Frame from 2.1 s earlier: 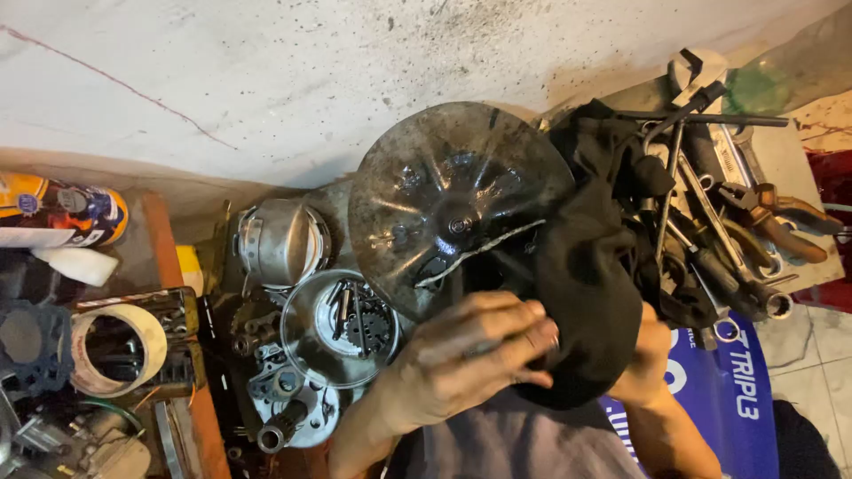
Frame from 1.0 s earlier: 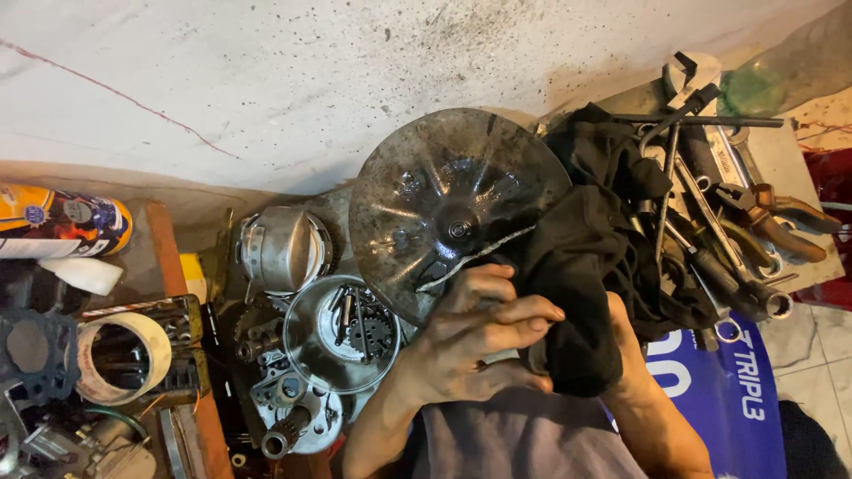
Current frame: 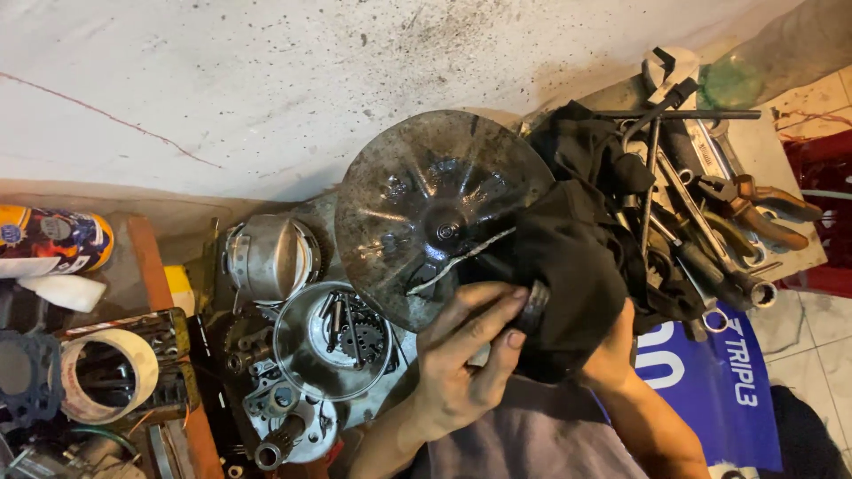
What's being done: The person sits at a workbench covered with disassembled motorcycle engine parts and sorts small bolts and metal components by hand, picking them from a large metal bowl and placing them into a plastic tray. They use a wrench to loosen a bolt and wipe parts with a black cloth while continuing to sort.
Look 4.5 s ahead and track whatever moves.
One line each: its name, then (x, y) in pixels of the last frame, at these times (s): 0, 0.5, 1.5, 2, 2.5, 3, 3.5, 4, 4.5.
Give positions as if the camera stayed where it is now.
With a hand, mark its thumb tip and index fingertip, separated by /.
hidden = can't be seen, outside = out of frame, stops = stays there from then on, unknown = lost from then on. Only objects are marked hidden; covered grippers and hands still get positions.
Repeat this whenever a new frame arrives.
black cloth: (566, 277) (565, 277) (565, 273) (576, 270) (583, 292) (574, 285) (598, 298) (665, 270) (691, 285)
small round metal roller: (534, 305) (536, 311) (526, 307) (487, 295) (501, 302) (499, 300) (496, 297) (483, 304) (416, 347)
left hand: (517, 330)/(518, 293) (533, 337)/(524, 310) (515, 333)/(521, 277) (454, 321)/(490, 264) (521, 347)/(501, 273) (529, 344)/(521, 319) (487, 330)/(478, 270) (487, 331)/(463, 271) (372, 344)/(359, 300)
right hand: (549, 311)/(560, 258) (584, 300)/(586, 259) (549, 328)/(590, 278) (589, 264)/(573, 241) (595, 270)/(570, 243) (598, 282)/(559, 252) (662, 270)/(623, 260) (800, 205)/(772, 197) (741, 250)/(728, 244)

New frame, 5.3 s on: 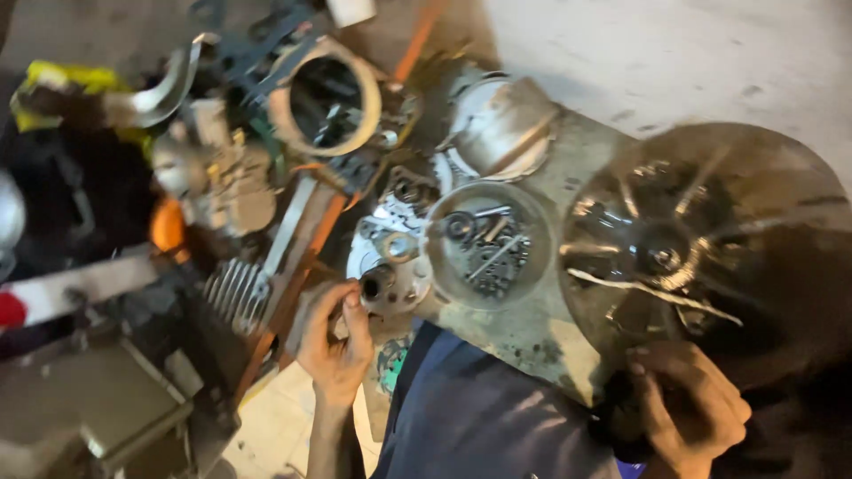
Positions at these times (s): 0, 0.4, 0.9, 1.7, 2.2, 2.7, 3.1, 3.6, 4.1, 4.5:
black cloth: (805, 386) (805, 386) (805, 386) (805, 386) (805, 386) (805, 386) (805, 386) (805, 386) (645, 338) (689, 362)
left hand: (355, 294)/(351, 283) (315, 329)/(284, 306) (315, 332)/(275, 305) (311, 355)/(280, 323) (306, 356)/(273, 327) (346, 304)/(323, 273) (577, 308)/(593, 302) (638, 430)/(703, 442) (606, 403)/(669, 396) (626, 401)/(673, 396)
right hand: (639, 362)/(651, 354) (479, 363)/(479, 358) (427, 369)/(421, 362) (471, 349)/(474, 341) (491, 355)/(496, 349) (587, 374)/(595, 369) outside outside outside (671, 470)/(725, 463)

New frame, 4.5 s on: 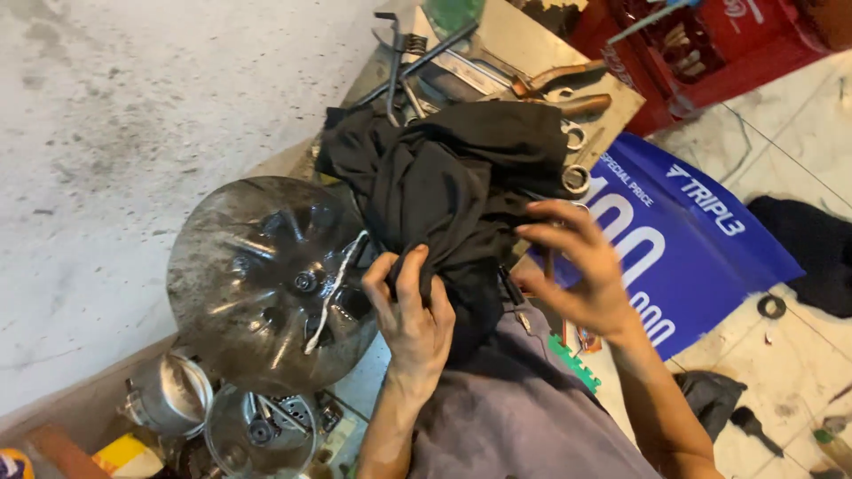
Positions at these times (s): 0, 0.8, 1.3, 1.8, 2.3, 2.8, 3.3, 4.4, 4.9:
black cloth: (439, 193) (625, 109) (625, 109) hidden hidden hidden hidden hidden hidden
left hand: (432, 275)/(421, 250) (500, 390)/(491, 383) outside outside outside outside outside unknown
right hand: (521, 268)/(532, 223) (663, 218)/(726, 125) (299, 474)/(286, 476) outside outside outside outside outside outside

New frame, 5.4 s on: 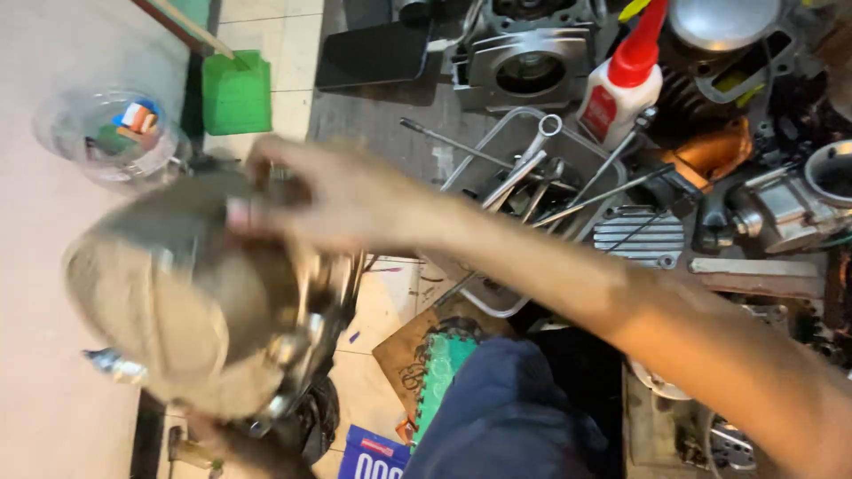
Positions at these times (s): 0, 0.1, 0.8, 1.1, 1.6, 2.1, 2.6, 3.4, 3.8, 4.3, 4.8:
silver Honda engine cover: (213, 299) (237, 289) (316, 231) (311, 224) (322, 203) stops
clear rectangular plastic tray: (530, 206) (530, 206) (530, 206) (530, 206) (530, 206) (530, 206) (530, 206) (530, 206) (530, 206) (537, 211) (544, 217)
silver combination wrench: (523, 162) (523, 162) (523, 162) (523, 162) (523, 162) (523, 162) (522, 173) (520, 187) (554, 154) (542, 195) (538, 197)
second steel combination wrench: hidden hidden hidden hidden hidden hidden hidden (522, 204) (563, 169) (546, 219) (533, 234)
left hand: outside/(236, 433) (218, 397)/(231, 336) (293, 326)/(285, 307) (304, 331)/(297, 313) (470, 369)/(471, 360) (540, 393)/(544, 385) (551, 386)/(554, 380) (561, 379)/(566, 374) (551, 358)/(552, 353) (436, 307)/(457, 261) (455, 283)/(471, 273)
right hand: (234, 223)/(259, 190) (236, 162)/(260, 165) (297, 139)/(356, 106) (359, 173)/(349, 165) (610, 241)/(571, 183) (521, 185)/(508, 167) (542, 233)/(499, 181) (601, 182)/(529, 148) (657, 165)/(611, 107) (713, 192)/(669, 147) (613, 175)/(597, 180)

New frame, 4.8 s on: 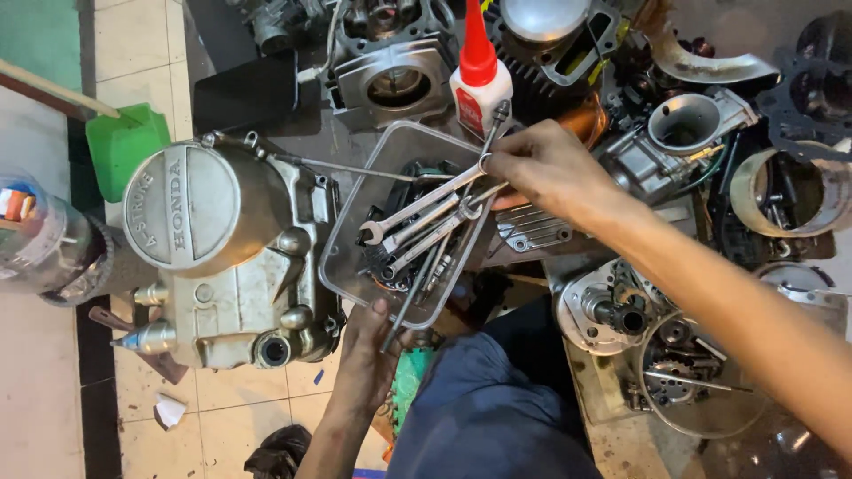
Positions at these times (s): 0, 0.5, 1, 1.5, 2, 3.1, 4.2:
clear rectangular plastic tray: (413, 224) (411, 220) (408, 208) (444, 247) (456, 267) (554, 302) outside
silver combination wrench: (426, 201) (420, 205) (425, 191) (451, 248) (468, 271) (605, 316) outside
second steel combination wrench: (433, 237) (431, 235) (429, 229) hidden hidden (618, 349) hidden
short silver socket wrench: (421, 222) (415, 226) (413, 220) (452, 270) (465, 295) (573, 338) outside
left hand: (374, 301)/(394, 285) (375, 301)/(387, 285) (378, 305)/(386, 275) (410, 342)/(397, 304) (398, 344)/(385, 281) (501, 336)/(491, 238) outside
right hand: (487, 165)/(480, 172) (477, 174)/(489, 155) (497, 149)/(492, 147) (534, 207)/(542, 203) (552, 242)/(555, 238) (712, 382)/(713, 360) outside

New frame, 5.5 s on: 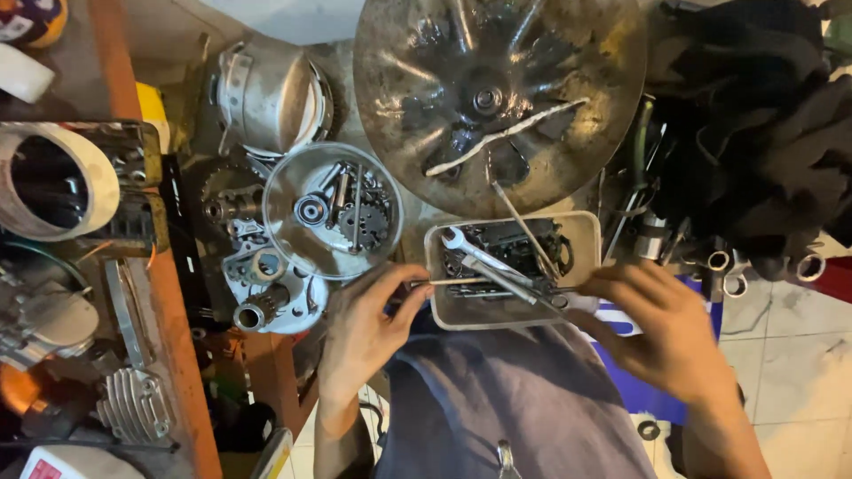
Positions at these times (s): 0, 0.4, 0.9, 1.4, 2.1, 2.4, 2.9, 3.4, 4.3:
small round metal roller: (311, 210) (311, 210) (311, 210) (311, 210) (311, 210) (311, 210) (211, 304) (156, 341) outside
short silver socket wrench: (499, 279) (499, 279) (560, 264) (424, 296) stops
round clear bowl of small parts: (332, 210) (332, 210) (332, 210) (332, 210) (332, 210) (342, 239) (337, 226) (330, 213) (263, 464)
left hand: (428, 288)/(421, 273) (417, 282)/(407, 255) (428, 295)/(421, 266) (412, 339)/(416, 324) (396, 337)/(383, 321) (351, 335)/(333, 322) (300, 353)/(274, 337) (270, 391)/(245, 381) outside
right hand: (580, 319)/(585, 285) (552, 300)/(541, 270) (584, 270)/(582, 263) (503, 343)/(477, 327) (500, 301)/(489, 281) (502, 299)/(490, 284) (462, 340)/(446, 330) (426, 348)/(408, 338) (430, 344)/(421, 341)

